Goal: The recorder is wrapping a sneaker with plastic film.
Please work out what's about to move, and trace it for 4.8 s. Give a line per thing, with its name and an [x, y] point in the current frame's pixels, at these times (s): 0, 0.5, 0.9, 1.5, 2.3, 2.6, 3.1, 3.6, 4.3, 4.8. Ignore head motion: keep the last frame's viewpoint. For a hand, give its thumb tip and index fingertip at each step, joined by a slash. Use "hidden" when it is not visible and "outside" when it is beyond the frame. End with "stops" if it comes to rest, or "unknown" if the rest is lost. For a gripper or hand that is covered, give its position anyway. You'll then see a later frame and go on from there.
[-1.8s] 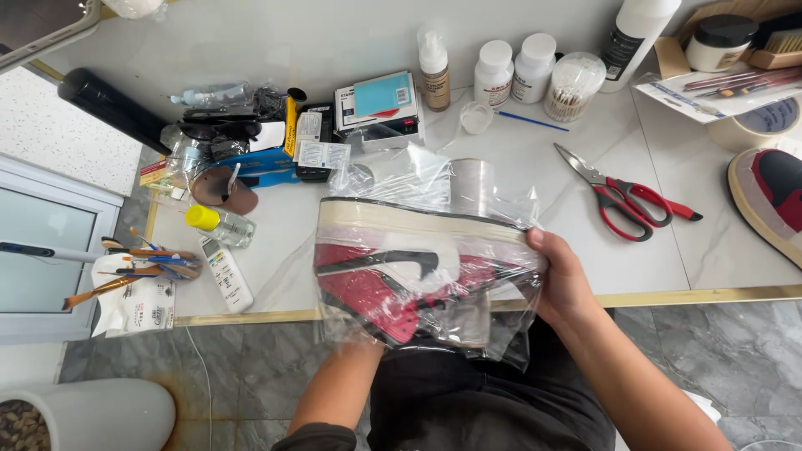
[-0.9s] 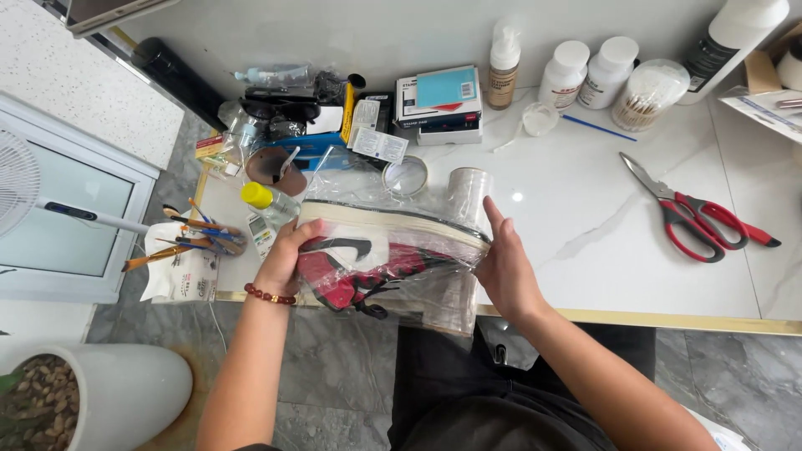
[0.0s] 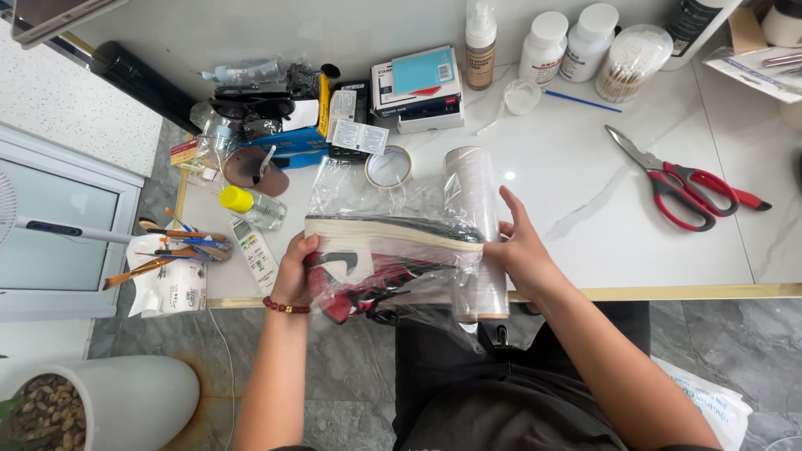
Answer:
red, white and black sneaker: [388, 261] [376, 267] [395, 269] [458, 243] [478, 203] [494, 208] stops
roll of plastic film: [476, 234] [503, 227] [555, 234] [632, 209] [620, 201] [618, 204] [618, 208] [616, 206] [624, 212] [631, 209]
red-handled scissors: [670, 179] [670, 179] [670, 179] [670, 179] [670, 179] [670, 179] [668, 171] [736, 185] [655, 159] [655, 159]
red utility knife: [746, 198] [746, 198] [746, 198] [746, 198] [746, 198] [746, 198] [672, 178] [691, 180] [710, 176] [676, 205]
left hand: [310, 237]/[334, 229] [294, 234]/[327, 215] [317, 238]/[351, 219] [396, 223]/[401, 223] [561, 255]/[562, 204] [591, 220]/[591, 195] [580, 161]/[597, 133] [588, 166]/[593, 122] [605, 158]/[624, 125] [620, 153]/[623, 133]
right hand: [476, 251]/[502, 191] [524, 227]/[506, 200] [592, 222]/[531, 209] [598, 214]/[657, 160] [584, 209]/[644, 141] [609, 191]/[645, 153] [680, 199]/[690, 174] [729, 231]/[750, 195] [723, 192]/[721, 175] [681, 215]/[696, 194]

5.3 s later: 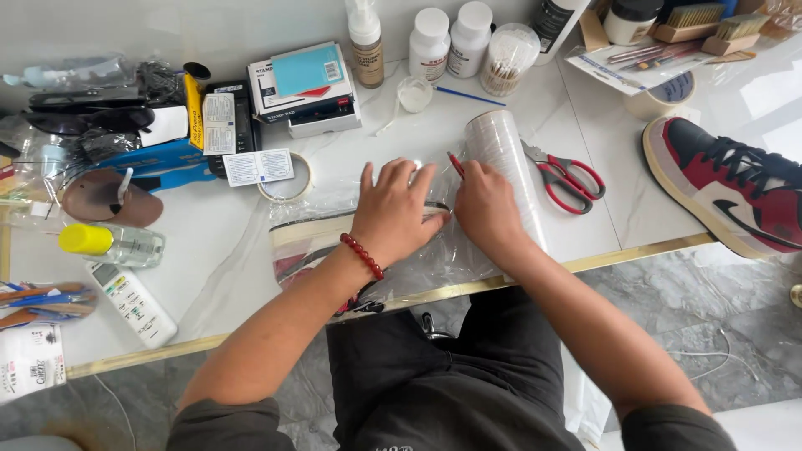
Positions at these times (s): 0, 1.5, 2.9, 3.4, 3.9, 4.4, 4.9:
red, white and black sneaker: [332, 253] [332, 253] [332, 253] [332, 253] [354, 260] [356, 263] [360, 260]
roll of plastic film: [508, 182] [508, 182] [618, 152] [589, 157] [589, 151] stops
red utility knife: [457, 167] [457, 185] [650, 173] [595, 198] [554, 253] [501, 233] [507, 235]
left hand: [444, 219]/[431, 169] [410, 177]/[436, 164] [383, 274]/[371, 218] [296, 282]/[247, 246] [256, 265]/[260, 255] [285, 244]/[298, 249] [287, 261]/[305, 244]
right hand: [464, 186]/[464, 171] [466, 202]/[465, 203] [605, 184]/[619, 150] [533, 206]/[588, 171] [539, 248]/[543, 236] [470, 238]/[473, 222] [450, 237]/[457, 221]

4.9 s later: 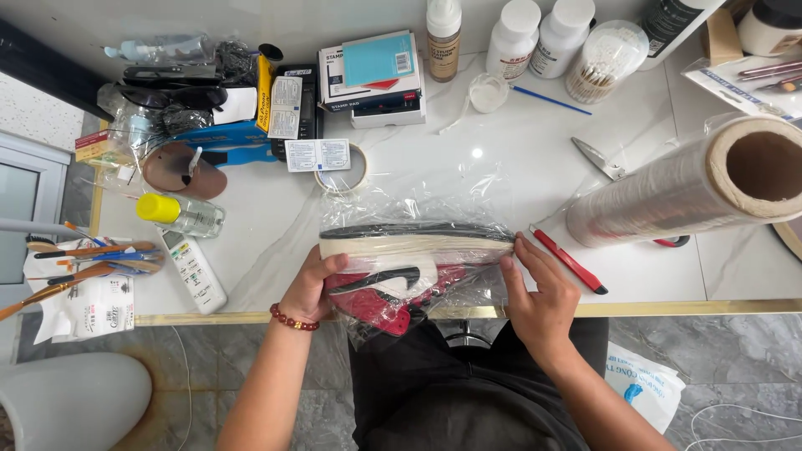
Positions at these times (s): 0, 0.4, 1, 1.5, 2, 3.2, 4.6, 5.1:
red, white and black sneaker: [411, 269] [355, 293] [414, 315] [441, 356] [417, 349] [434, 362] [414, 386] [423, 391]
left hand: [341, 255]/[360, 237] [264, 283]/[321, 259] [308, 332]/[332, 288] [347, 386]/[358, 303] [346, 382]/[353, 300] [348, 411]/[353, 315] [404, 430]/[406, 335] [414, 441]/[416, 343]
right hand: [506, 258]/[517, 241] [521, 206]/[469, 208] [556, 239]/[484, 213] [615, 394]/[526, 298] outside/[511, 342] outside/[495, 322] [434, 389]/[414, 384] [428, 403]/[414, 383]

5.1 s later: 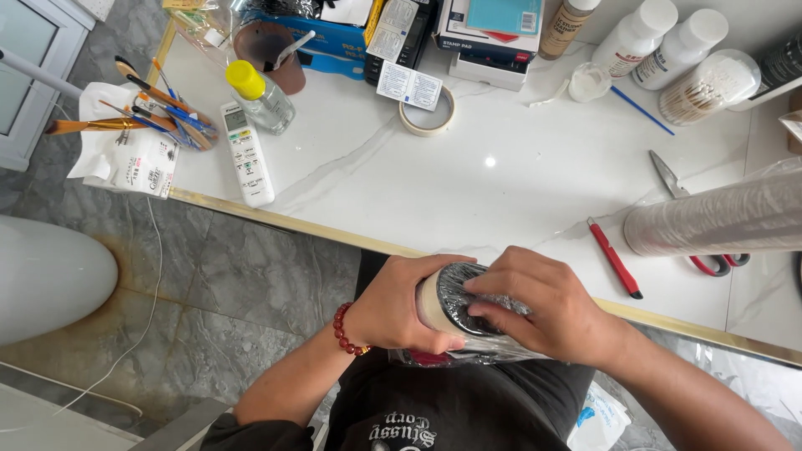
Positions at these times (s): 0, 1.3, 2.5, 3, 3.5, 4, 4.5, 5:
red, white and black sneaker: [461, 313] [490, 285] [481, 320] [487, 320] [474, 294] [468, 295] [465, 293] [486, 278]
left hand: [456, 348]/[473, 264] [399, 237]/[430, 220] [418, 294]/[445, 249] [409, 277]/[440, 247] [383, 243]/[417, 240] [386, 247]/[422, 252] [388, 255]/[417, 250] [367, 234]/[426, 237]
right hand: [477, 318]/[473, 293] [628, 268]/[533, 232] [489, 295]/[459, 261] [502, 280]/[475, 262] [605, 255]/[531, 254] [555, 267]/[537, 246] [562, 259]/[536, 249] [598, 196]/[560, 202]

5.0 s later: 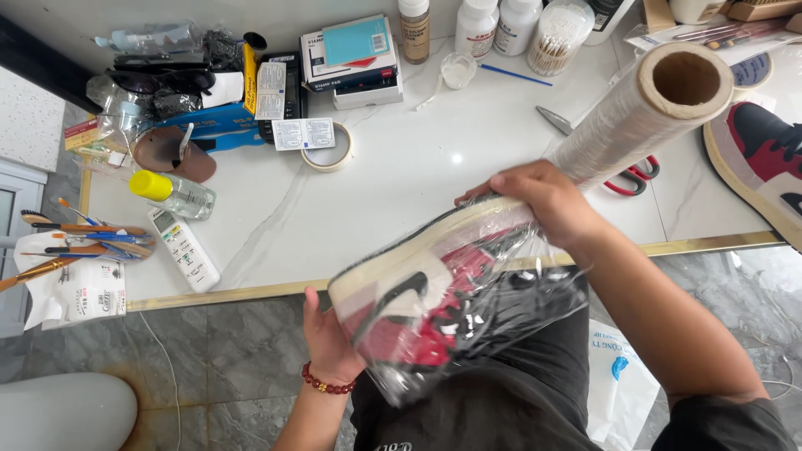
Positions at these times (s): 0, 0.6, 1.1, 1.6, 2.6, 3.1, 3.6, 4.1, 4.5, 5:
red, white and black sneaker: [436, 288] [425, 281] [414, 282] [393, 265] [413, 251] [434, 246] [432, 253] [445, 253] [438, 266] [438, 266]
roll of plastic film: [637, 120] [637, 120] [637, 120] [637, 120] [637, 120] [648, 135] [658, 136] [680, 135] [693, 258] [641, 295]
left hand: [311, 287]/[371, 269] [371, 273]/[425, 246] [353, 271]/[408, 254] [346, 270]/[382, 240] [322, 236]/[325, 210] [394, 261]/[375, 212] [511, 258]/[501, 217] [517, 258]/[509, 212] [609, 266]/[584, 192] [549, 253]/[551, 242]
right hand: [494, 184]/[470, 199] [458, 211]/[418, 173] [510, 274]/[483, 223] [476, 311]/[464, 281] [467, 284]/[460, 212] [605, 169]/[701, 112] [597, 173]/[712, 122] [610, 174]/[683, 136] [726, 312]/[641, 197] [675, 343]/[594, 222]

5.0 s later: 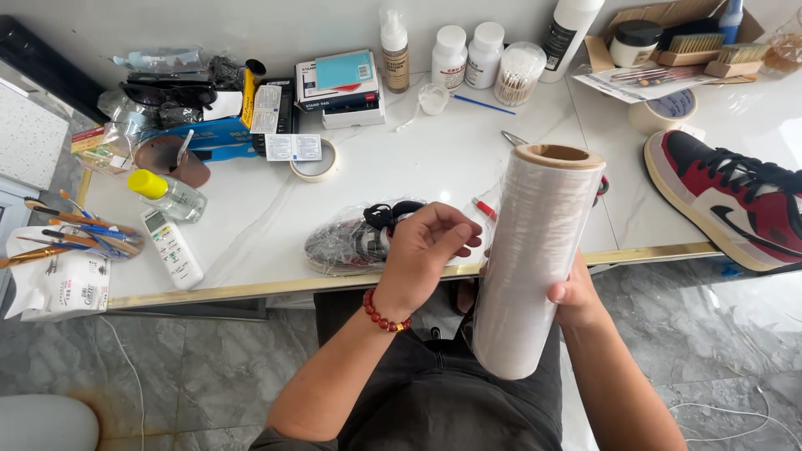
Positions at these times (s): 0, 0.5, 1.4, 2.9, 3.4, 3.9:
roll of plastic film: [536, 261] [519, 287] [551, 250] [575, 219] [557, 202] [594, 169]
left hand: [469, 232]/[473, 225] [470, 229]/[476, 207] [464, 257]/[463, 248] unknown
right hand: [552, 290]/[509, 209] [560, 310]/[482, 228] [550, 298]/[529, 221] [587, 198]/[535, 166] [609, 190]/[515, 155] [634, 128]/[554, 133]

